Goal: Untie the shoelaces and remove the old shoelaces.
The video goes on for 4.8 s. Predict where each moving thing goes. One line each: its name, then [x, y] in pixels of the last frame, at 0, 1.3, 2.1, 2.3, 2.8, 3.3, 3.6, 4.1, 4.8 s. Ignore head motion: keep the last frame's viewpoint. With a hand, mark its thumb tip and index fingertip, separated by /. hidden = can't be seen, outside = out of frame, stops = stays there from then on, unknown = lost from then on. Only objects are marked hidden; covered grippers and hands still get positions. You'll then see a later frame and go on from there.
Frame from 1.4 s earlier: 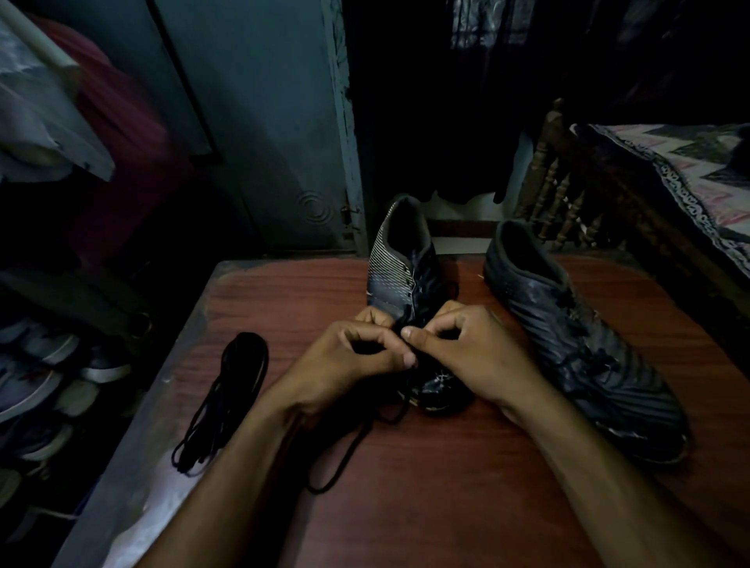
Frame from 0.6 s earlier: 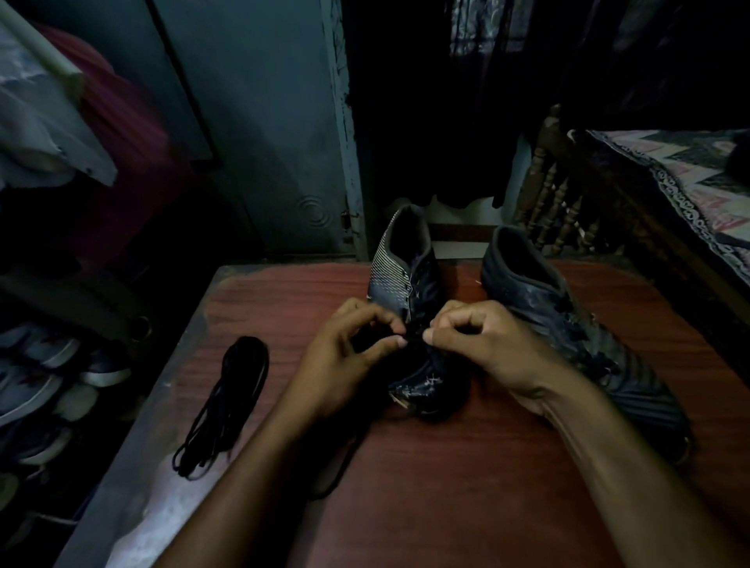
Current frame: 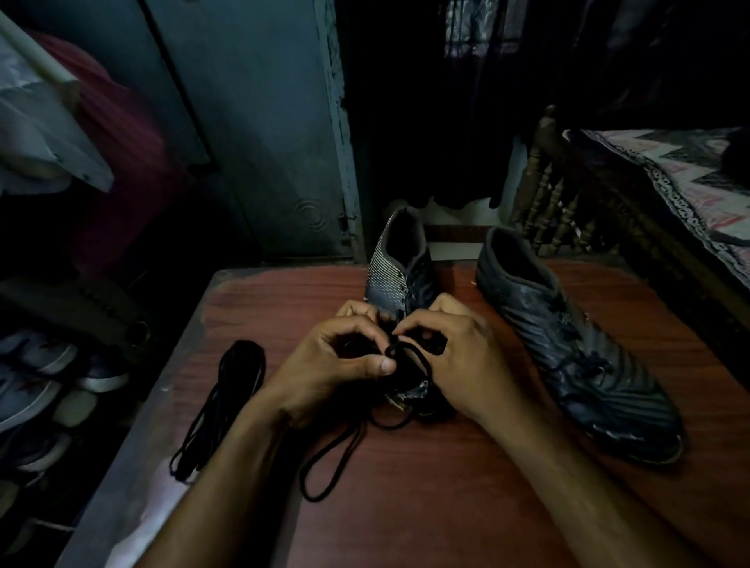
black and gray soccer shoe: [404, 313] [415, 319] [412, 327] [409, 325] [408, 323] [416, 329] [414, 326] [407, 282] [408, 281]
loose black shoelace: [381, 404] [407, 348] [405, 347] [402, 341] [358, 329] [407, 348] [411, 343] [401, 333] [444, 354]
left hand: [400, 363]/[389, 351] [393, 328]/[389, 329] [377, 321]/[401, 319] [368, 313]/[390, 310] [316, 284]/[338, 282] [389, 307]/[407, 284] [389, 342]/[391, 334] [386, 315]/[373, 341] [392, 331]/[379, 309]
right hand: [396, 341]/[395, 334] [435, 311]/[433, 294] [422, 318]/[426, 297] [422, 317]/[409, 293] [425, 318]/[416, 309] [458, 292]/[420, 303] [430, 305]/[427, 326] [402, 350]/[396, 322] [456, 303]/[450, 333]

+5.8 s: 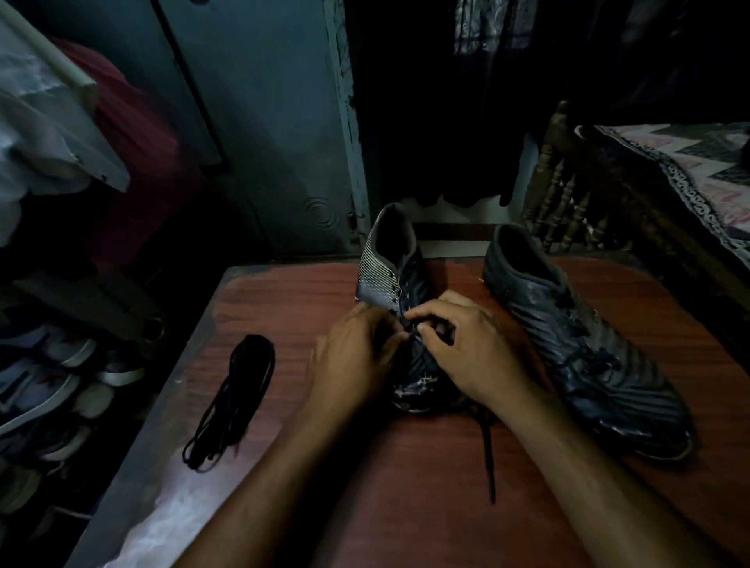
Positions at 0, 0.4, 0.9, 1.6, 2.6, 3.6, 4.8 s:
black and gray soccer shoe: [400, 307] [401, 303] [400, 302] [391, 299] [383, 295] [394, 294] [399, 292]
loose black shoelace: [408, 333] [405, 330] [404, 324] [417, 335] [404, 332] [430, 342] [431, 348]
left hand: [405, 330]/[397, 331] [402, 326]/[403, 331] [412, 333]/[392, 324] [409, 325]/[421, 337] [398, 326]/[410, 313] [409, 332]/[421, 309] [409, 332]/[419, 308]
right hand: [420, 324]/[405, 315] [414, 328]/[398, 311] [416, 312]/[418, 312] [421, 319]/[420, 299] [410, 333]/[409, 333] [414, 336]/[417, 332] [417, 342]/[420, 333]

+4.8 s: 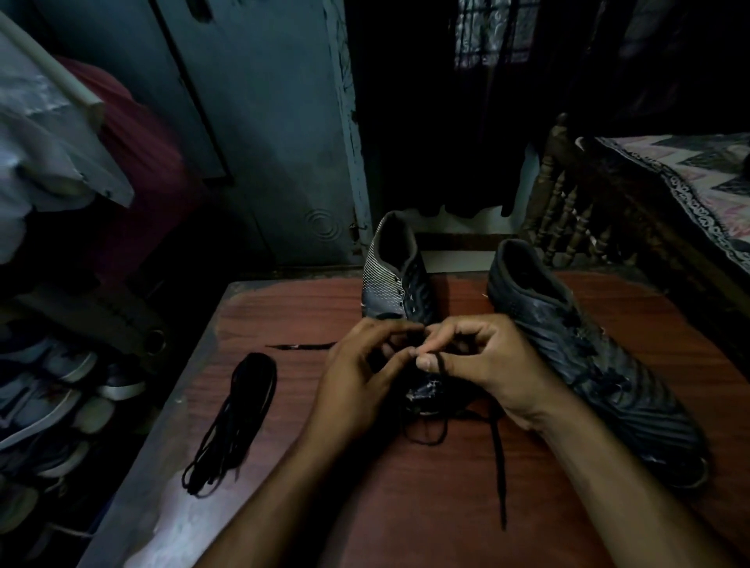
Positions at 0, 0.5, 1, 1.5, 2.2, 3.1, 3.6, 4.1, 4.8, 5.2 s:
loose black shoelace: [436, 369] [416, 376] [427, 360] [409, 358] [461, 343] [423, 402] [414, 405] [407, 407] [411, 415] [416, 411]
left hand: [413, 351]/[423, 327] [425, 372]/[426, 368] [413, 348]/[422, 323] [417, 349]/[417, 353] [403, 349]/[394, 315] [410, 355]/[394, 338] [380, 333]/[380, 347] [372, 327]/[363, 346] [375, 330]/[376, 346] [389, 344]/[386, 363]
right hand: [421, 364]/[425, 355] [422, 346]/[416, 328] [427, 364]/[425, 360] [412, 357]/[417, 338] [447, 320]/[454, 332] [445, 329]/[438, 316] [432, 345]/[434, 320] [432, 345]/[432, 319] [445, 335]/[442, 310] [420, 340]/[417, 334]

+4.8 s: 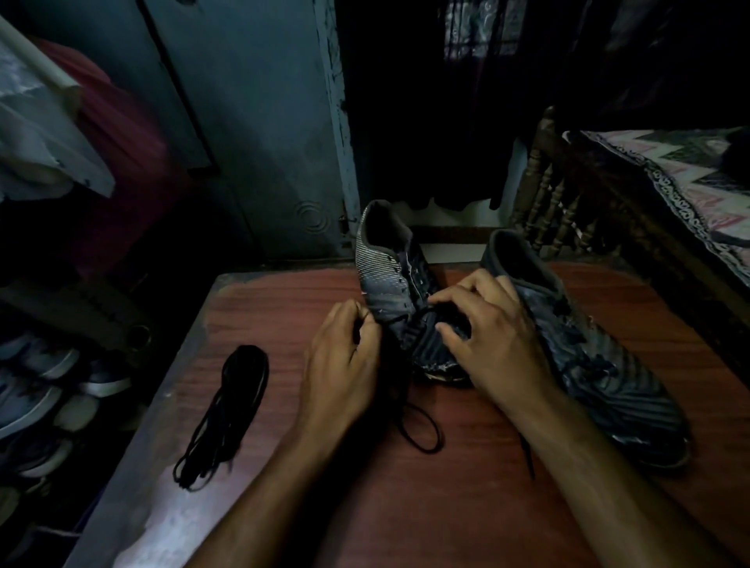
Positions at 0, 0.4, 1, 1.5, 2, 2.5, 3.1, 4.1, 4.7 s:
black and gray soccer shoe: [404, 299] [404, 294] [393, 293] [390, 294] [387, 296] [397, 293] [395, 290] [398, 288] [391, 289]
loose black shoelace: [405, 404] [410, 399] [410, 399] [409, 402] [415, 406] [415, 410] [422, 413] [431, 418] [419, 415]
left hand: [369, 320]/[370, 336] [384, 334]/[380, 353] [393, 324]/[396, 330] [380, 344]/[412, 309] [389, 325]/[394, 331] [381, 355]/[402, 331] [419, 354]/[422, 343] [398, 378]/[430, 341] [403, 344]/[391, 363]
right hand: [438, 325]/[435, 300] [414, 329]/[411, 324] [416, 355]/[412, 326] [421, 330]/[412, 322] [410, 342]/[413, 322] [408, 345]/[405, 340] [408, 357]/[408, 350] [417, 359]/[410, 346] [400, 354]/[398, 349]

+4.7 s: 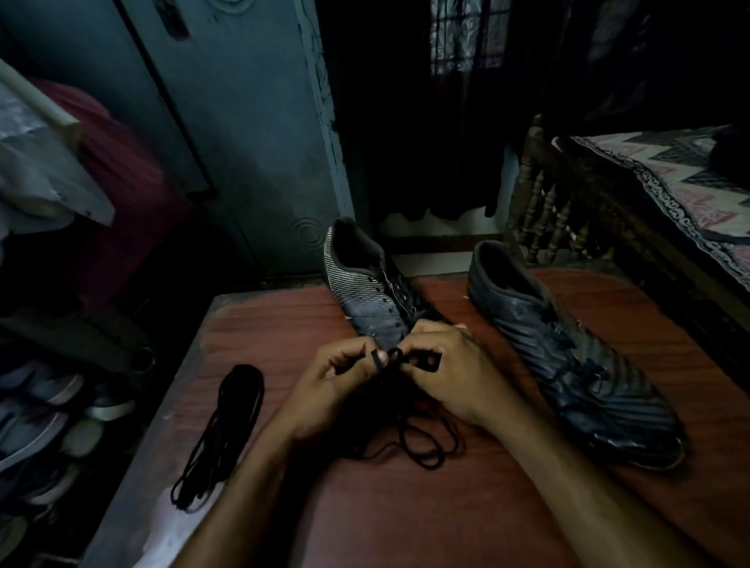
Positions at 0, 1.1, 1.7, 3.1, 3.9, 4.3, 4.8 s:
black and gray soccer shoe: [382, 303] [386, 308] [406, 328] stops
loose black shoelace: [410, 427] [391, 424] [350, 429] [340, 389] [373, 401] [312, 145] [581, 379]
left hand: [390, 358]/[380, 378] [353, 338]/[357, 316] [285, 339]/[290, 329] [260, 317]/[276, 320] outside [211, 315]/[215, 306] [513, 443]/[526, 460]
right hand: [391, 367]/[389, 363] [405, 371]/[401, 361] [356, 390]/[349, 384] [330, 383]/[325, 398] [267, 238]/[266, 303] outside outside/[619, 2]

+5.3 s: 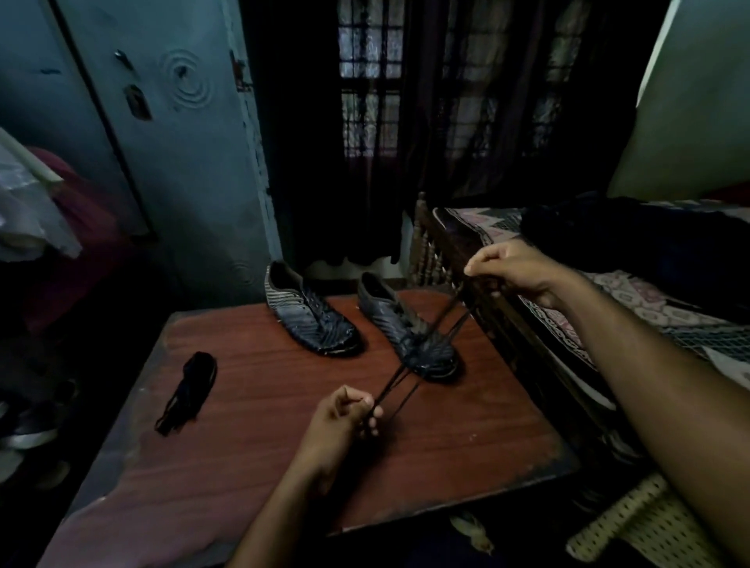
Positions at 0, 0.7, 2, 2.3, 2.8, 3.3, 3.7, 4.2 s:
black and gray soccer shoe: [309, 315] [309, 315] [309, 315] [309, 315] [309, 315] [323, 308] [317, 311] [294, 331]
black and gray soccer shoe: [408, 329] [408, 329] [408, 329] [408, 329] [408, 329] [406, 328] [386, 326] [346, 332]
loose black shoelace: [424, 345] [490, 327] [499, 317] [500, 317] [503, 318] [468, 309] stops
left hand: [369, 402]/[371, 404] [377, 308]/[379, 307] [435, 297]/[430, 292] [433, 295]/[425, 288] [434, 284]/[432, 280] [400, 328]/[382, 298] [328, 358]/[322, 332] [321, 382]/[314, 356]
right hand: [465, 273]/[469, 276] [537, 369]/[533, 359] [500, 406]/[496, 401] [505, 407]/[496, 398] [495, 404]/[500, 395] [415, 363]/[431, 326] [375, 368]/[404, 337] [327, 381]/[360, 347]

